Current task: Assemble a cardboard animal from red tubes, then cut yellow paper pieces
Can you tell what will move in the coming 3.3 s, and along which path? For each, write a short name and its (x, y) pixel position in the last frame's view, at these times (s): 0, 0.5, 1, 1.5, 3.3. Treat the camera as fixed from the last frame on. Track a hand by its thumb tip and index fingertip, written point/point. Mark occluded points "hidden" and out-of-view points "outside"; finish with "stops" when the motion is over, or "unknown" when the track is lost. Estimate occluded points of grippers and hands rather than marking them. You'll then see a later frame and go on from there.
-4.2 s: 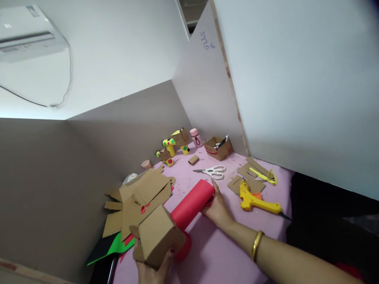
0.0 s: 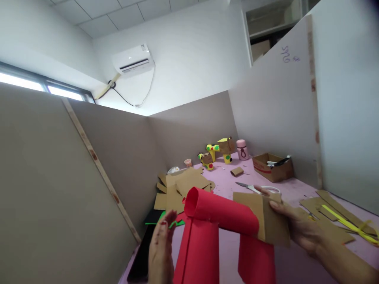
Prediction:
red tube animal with cardboard head: (231, 219) (220, 202) (218, 187) (219, 189) (221, 185)
left hand: (166, 232)/(171, 220) (200, 212)/(205, 208) (203, 195)/(203, 191) (205, 207)/(199, 192) (201, 198)/(204, 194)
right hand: (268, 200)/(261, 187) (244, 185)/(238, 164) (236, 182)/(237, 157) (237, 182)/(238, 157) (240, 184)/(237, 165)

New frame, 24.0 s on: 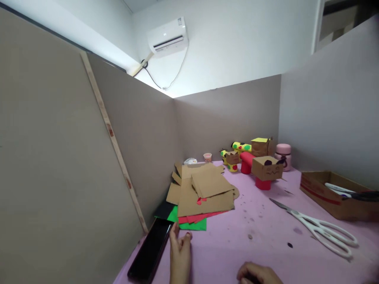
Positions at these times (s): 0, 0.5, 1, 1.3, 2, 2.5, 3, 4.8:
green paper sheet: (187, 222) (188, 224) (190, 225) (190, 223) (192, 213) (195, 214) (194, 213) (198, 222)
stack of cardboard and red sheets: (204, 190) (204, 190) (204, 190) (205, 191) (201, 180) (199, 176) stops
left hand: (185, 232)/(177, 223) (182, 219)/(175, 215) (181, 220)/(181, 218) (180, 220)/(178, 215) (179, 222)/(172, 216) (189, 232)/(182, 224) (182, 232)/(174, 219) (190, 231)/(187, 229)

